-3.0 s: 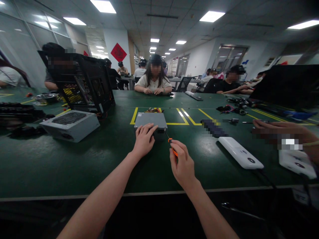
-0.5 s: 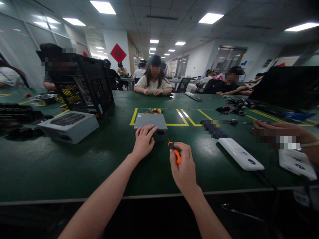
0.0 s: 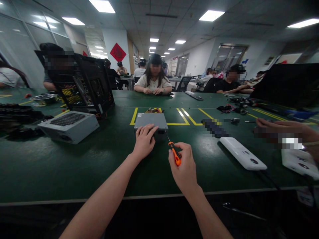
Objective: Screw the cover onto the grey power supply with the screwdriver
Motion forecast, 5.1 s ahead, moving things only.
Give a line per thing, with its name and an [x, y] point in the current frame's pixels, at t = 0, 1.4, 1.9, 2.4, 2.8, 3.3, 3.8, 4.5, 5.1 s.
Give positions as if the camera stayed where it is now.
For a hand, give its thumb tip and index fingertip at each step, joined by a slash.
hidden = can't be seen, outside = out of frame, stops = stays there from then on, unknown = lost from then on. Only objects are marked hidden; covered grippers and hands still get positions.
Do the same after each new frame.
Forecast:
left hand: [152, 137]/[159, 127] [152, 137]/[158, 127] [153, 137]/[159, 127] [158, 143]/[166, 136] stops
right hand: [172, 153]/[173, 147] [179, 151]/[178, 146] [176, 153]/[176, 148] [178, 150]/[179, 146] [177, 150]/[176, 146] [175, 148]/[175, 146] [175, 150]/[174, 144] [171, 152]/[170, 147] [177, 149]/[177, 142]

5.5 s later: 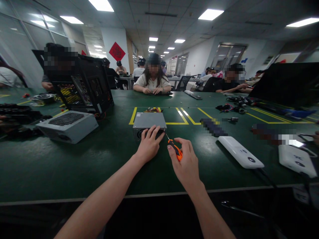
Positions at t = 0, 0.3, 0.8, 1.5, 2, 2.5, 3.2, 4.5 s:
orange and black screwdriver: [174, 147] [174, 149] [175, 148] [175, 147] [174, 149] [174, 149] [175, 147] [174, 127]
right hand: [171, 147]/[174, 142] [173, 151]/[171, 148] [173, 149]/[174, 146] [175, 149]/[172, 144] [174, 152]/[170, 145] [173, 151]/[170, 142] [174, 149]/[175, 140] [173, 124]/[170, 124]

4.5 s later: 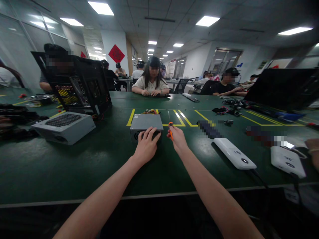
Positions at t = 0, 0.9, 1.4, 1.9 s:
orange and black screwdriver: [170, 129] [158, 156] stops
left hand: [154, 143]/[162, 134] [150, 139]/[153, 137] stops
right hand: [169, 126]/[167, 126] [156, 151]/[154, 154] stops

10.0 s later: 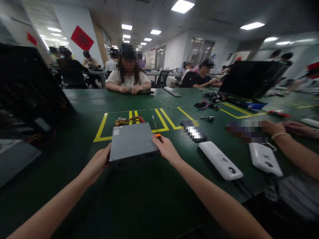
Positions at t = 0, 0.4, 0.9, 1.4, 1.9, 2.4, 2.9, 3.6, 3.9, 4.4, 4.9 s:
orange and black screwdriver: [158, 135] [159, 138] [156, 141] [155, 146] [173, 173] [163, 199] [164, 205] [160, 202] [157, 202] [151, 202] [151, 200]
grey power supply with coloured wires: [133, 144] [132, 141] [131, 142] [128, 143] [127, 146] stops
left hand: [115, 144]/[114, 155] [112, 137]/[116, 145] [108, 140]/[113, 148] [126, 169]/[130, 166] [142, 173]/[144, 170] [124, 162]/[129, 157] [133, 175]/[139, 168] [133, 173]/[134, 169] [131, 173]/[133, 170] [133, 166]/[136, 164] [136, 169]/[138, 167]
right hand: [153, 137]/[150, 141] [152, 135]/[149, 134] [148, 139]/[147, 135] [148, 143]/[147, 140] [162, 171]/[158, 167] [157, 206]/[160, 186] [158, 210]/[161, 184] [154, 211]/[158, 186] [153, 211]/[156, 195] [153, 213]/[151, 194] [152, 212]/[151, 193]

